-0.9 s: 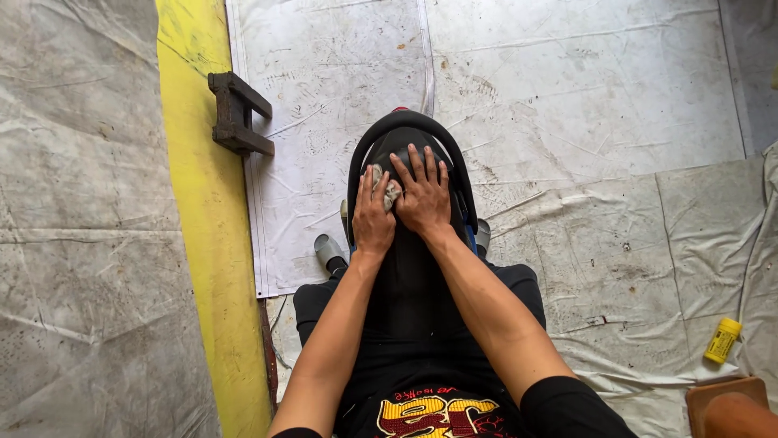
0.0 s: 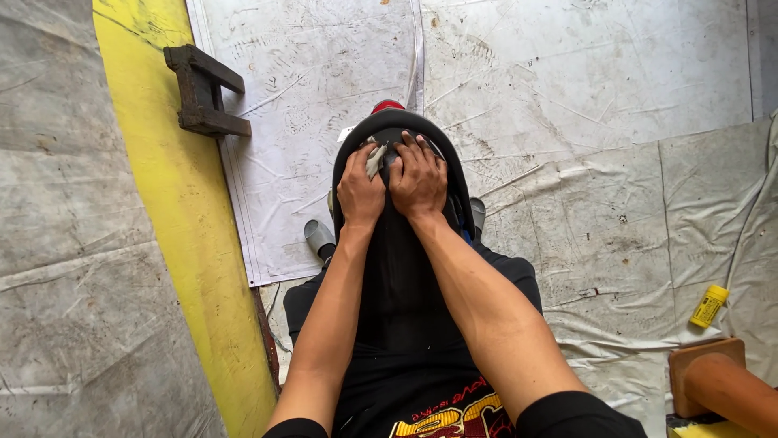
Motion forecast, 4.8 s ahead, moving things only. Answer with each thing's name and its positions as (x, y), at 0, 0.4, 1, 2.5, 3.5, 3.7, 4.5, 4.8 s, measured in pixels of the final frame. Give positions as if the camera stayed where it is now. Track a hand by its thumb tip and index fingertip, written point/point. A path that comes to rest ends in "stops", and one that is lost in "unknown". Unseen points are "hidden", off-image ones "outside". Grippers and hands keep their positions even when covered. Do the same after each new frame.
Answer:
crumpled grey cleaning rag: (376, 159) (363, 172) (390, 158) (394, 257) (452, 278) (462, 266) (443, 244) (444, 253)
left hand: (381, 161)/(375, 144) (368, 187)/(368, 161) (396, 163)/(395, 143) (391, 276)/(402, 254) (428, 278)/(443, 256) (390, 239)/(376, 219) (383, 225)/(365, 203) (381, 226)/(363, 204)
right hand: (398, 161)/(397, 145) (396, 159)/(398, 144) (396, 168)/(401, 149) (406, 183)/(407, 166) (457, 269)/(455, 247) (461, 271)/(468, 244) (451, 234)/(458, 212) (433, 268)/(458, 232)

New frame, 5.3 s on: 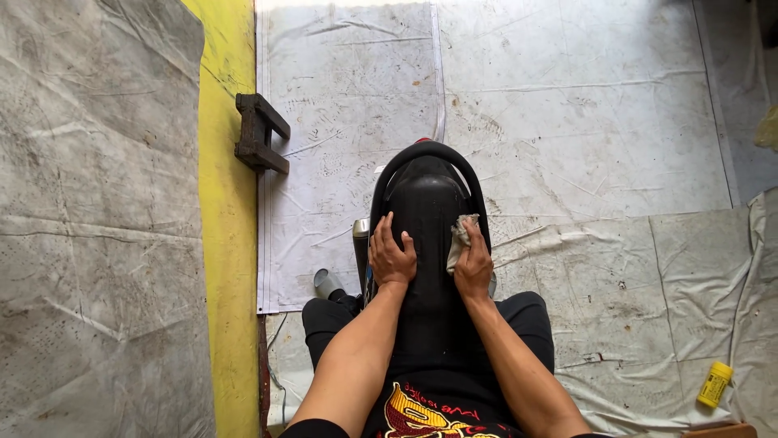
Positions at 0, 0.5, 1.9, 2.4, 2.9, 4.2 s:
crumpled grey cleaning rag: (462, 240) (462, 229) (448, 243) (445, 247) (460, 255) (470, 247)
left hand: (405, 232)/(390, 212) (404, 231)/(388, 212) (381, 394)/(384, 390) outside (433, 263)/(423, 249) (412, 261)/(384, 244)
right hand: (471, 243)/(466, 220) (479, 226)/(475, 208) (457, 245)/(449, 226) (458, 241)/(451, 231) (459, 265)/(459, 247) (468, 258)/(470, 236)

